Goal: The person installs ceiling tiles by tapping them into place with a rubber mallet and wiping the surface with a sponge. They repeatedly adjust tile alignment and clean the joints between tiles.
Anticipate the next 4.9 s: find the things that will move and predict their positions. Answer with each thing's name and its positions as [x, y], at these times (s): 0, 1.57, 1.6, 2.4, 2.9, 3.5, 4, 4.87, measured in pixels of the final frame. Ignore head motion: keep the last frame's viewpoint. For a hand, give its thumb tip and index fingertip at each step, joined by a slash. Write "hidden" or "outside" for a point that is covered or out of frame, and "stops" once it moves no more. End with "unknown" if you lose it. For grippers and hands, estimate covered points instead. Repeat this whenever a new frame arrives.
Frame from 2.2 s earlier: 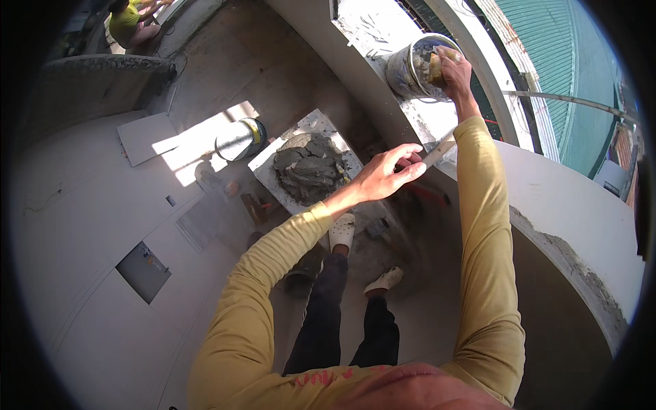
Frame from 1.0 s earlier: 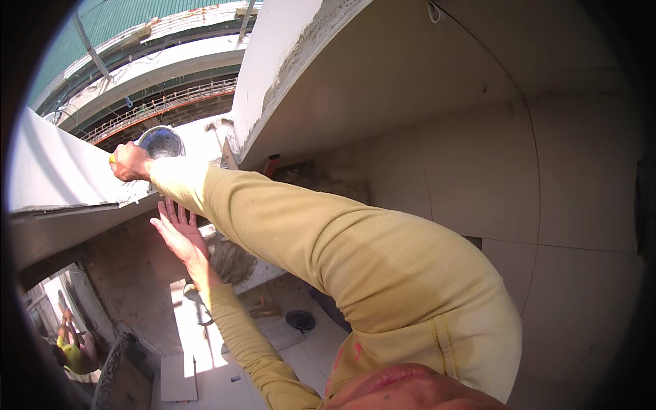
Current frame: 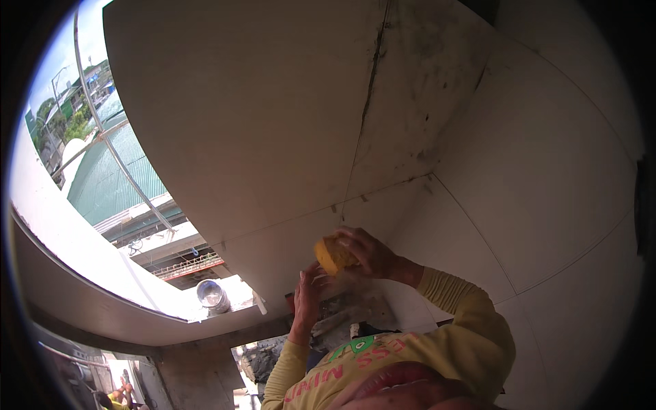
yellow sponge: [333, 254] [384, 172] [389, 168] [413, 94] [388, 85] [363, 183] [400, 69] [348, 197]
left hand: [303, 272]/[318, 263] [277, 320]/[280, 321] [274, 320]/[278, 320] [265, 319]/[269, 320] [249, 308]/[253, 309] [252, 306]/[255, 308] [268, 304]/[271, 306] [299, 307]/[294, 308]
right hand: [346, 269]/[338, 241] [392, 183]/[390, 161] [397, 178]/[399, 153] [417, 90]/[418, 82] [382, 77]/[420, 65] [366, 194]/[368, 166] [395, 83]/[406, 60] [352, 207]/[348, 188]

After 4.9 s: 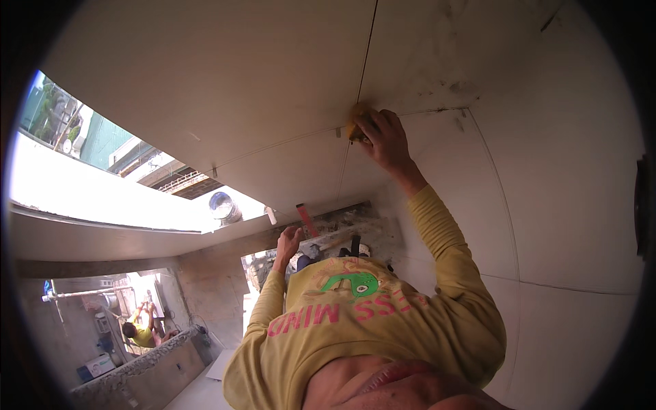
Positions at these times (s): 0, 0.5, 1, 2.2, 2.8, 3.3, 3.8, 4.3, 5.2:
yellow sponge: [359, 123] [362, 133] hidden [358, 116] [359, 148] [406, 125] [377, 133] [345, 133] outside
left hand: [300, 227]/[297, 227] [297, 225]/[295, 225] [308, 225]/[306, 224] [301, 228]/[297, 228] [298, 235]/[293, 232] [315, 238]/[310, 237] [322, 234]/[317, 232] [322, 235]/[316, 234] [340, 219]/[340, 219]
right hand: [363, 134]/[358, 113] [371, 140]/[365, 116] outside [357, 133]/[363, 110] [356, 162]/[363, 139] [398, 139]/[403, 127] [369, 144]/[379, 131] [351, 145]/[355, 133] [475, 2]/outside

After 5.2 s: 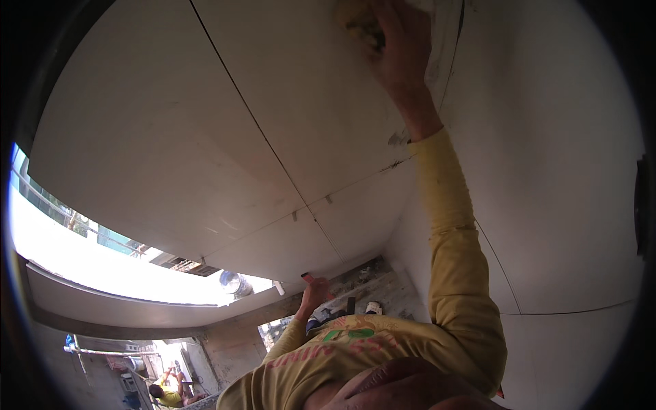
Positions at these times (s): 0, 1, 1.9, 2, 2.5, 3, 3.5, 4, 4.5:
yellow sponge: [361, 23] outside [397, 154] [400, 177] [405, 155] [409, 131] [388, 198] [389, 212] [379, 245]
left hand: [328, 288]/[329, 287] [337, 288]/[336, 288] [335, 290]/[333, 289] [333, 292]/[331, 291] [343, 283]/[342, 281] [323, 296]/[321, 293] [327, 298]/[324, 296] [348, 274]/[351, 268] [369, 248]/[365, 229]
right hand: [360, 48]/[367, 12] outside [396, 160]/[409, 141] [400, 177]/[415, 160] outside [404, 142]/[423, 122] [388, 202]/[397, 187] [408, 211]/[403, 201] [381, 255]/[398, 225]

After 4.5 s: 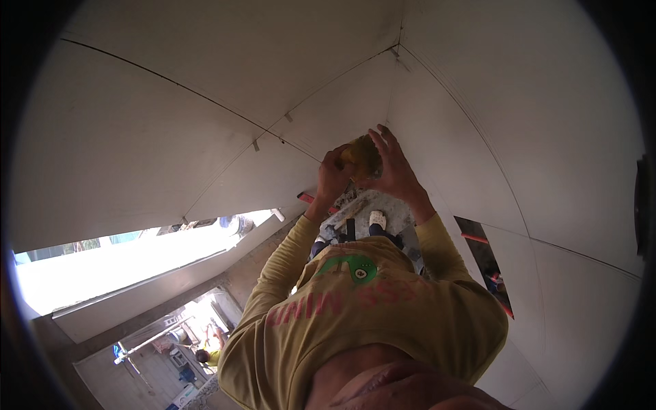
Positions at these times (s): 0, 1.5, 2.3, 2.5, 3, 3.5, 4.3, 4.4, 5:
yellow sponge: [359, 158] [376, 74] [381, 64] [386, 70] [366, 86] [372, 96] [336, 100] [337, 140] [268, 246]
left hand: [349, 162]/[342, 141] [323, 208]/[323, 199] [323, 213]/[324, 205] [322, 214]/[323, 206] [326, 215]/[326, 210] [330, 220]/[328, 213] [326, 222]/[323, 216] [321, 227]/[319, 221] [261, 255]/[261, 251]
right hand: [362, 169]/[376, 133] [369, 87]/[376, 70] [376, 75]/[388, 62] [381, 74]/[398, 68] [359, 90]/[375, 79] [367, 100]/[380, 89] [332, 111]/[344, 94] [332, 144]/[341, 129] [262, 240]/[265, 236]

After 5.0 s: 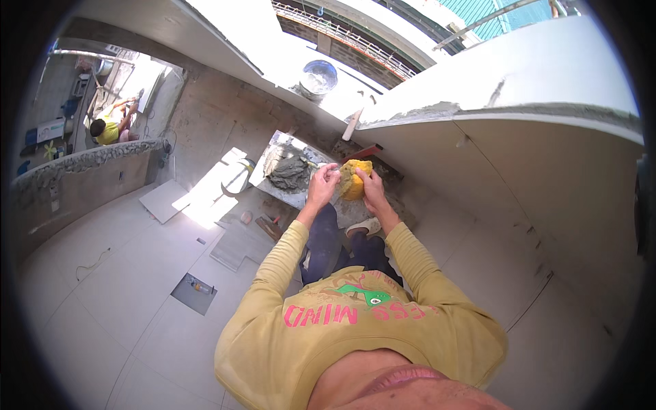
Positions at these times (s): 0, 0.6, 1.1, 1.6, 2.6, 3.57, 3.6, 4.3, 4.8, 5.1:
yellow sponge: [354, 178] [316, 86] [317, 80] stops
rubber mallet with wooden handle: [362, 194] [362, 194] [362, 194] [358, 197] [388, 201] [404, 256] [406, 256] [420, 246] [464, 254] [537, 291]
left hand: [336, 174]/[335, 167] [284, 191]/[284, 191] [298, 180]/[296, 177] [321, 234]/[308, 219] [342, 239]/[333, 223] [531, 212]/[524, 220] [530, 211]/[523, 219] [521, 225]/[524, 210] [554, 223]/[549, 211] [569, 235]/[550, 209]
right hand: [359, 168]/[358, 164] [313, 92]/[317, 86] [316, 80]/[318, 79] [364, 180]/[365, 182] [402, 224]/[404, 218] [400, 280]/[397, 284] [404, 280]/[401, 285] [421, 272]/[421, 274] [459, 280]/[455, 280] [533, 318]/[533, 310]

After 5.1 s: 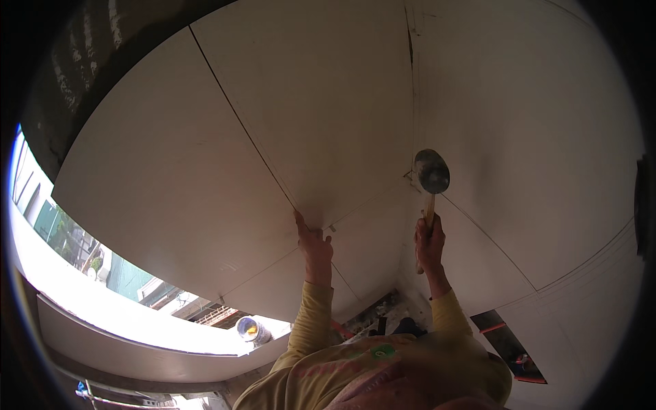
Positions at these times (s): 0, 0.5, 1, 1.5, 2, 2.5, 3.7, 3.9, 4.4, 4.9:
rubber mallet with wooden handle: [429, 197] [448, 95] [352, 63] [342, 50] [332, 66] [415, 65] [392, 57] [324, 60] [348, 30] [336, 83]
left hand: [295, 213]/[308, 217] [314, 213]/[306, 222] [215, 67]/[201, 40] [221, 71]/[202, 40] [218, 67]/[199, 36] [220, 67]/[201, 35] [220, 75]/[189, 31] [219, 70]/[189, 25] [221, 75]/[191, 31] [223, 77]/[192, 27]
right hand: [421, 220]/[420, 216] [442, 111]/[425, 127] [352, 80]/[341, 111] [361, 64]/[327, 97] [352, 73]/[334, 110] [396, 92]/[362, 113] [392, 78]/[359, 106] [339, 62]/[334, 99] [354, 45]/[339, 88] [337, 79]/[338, 114]

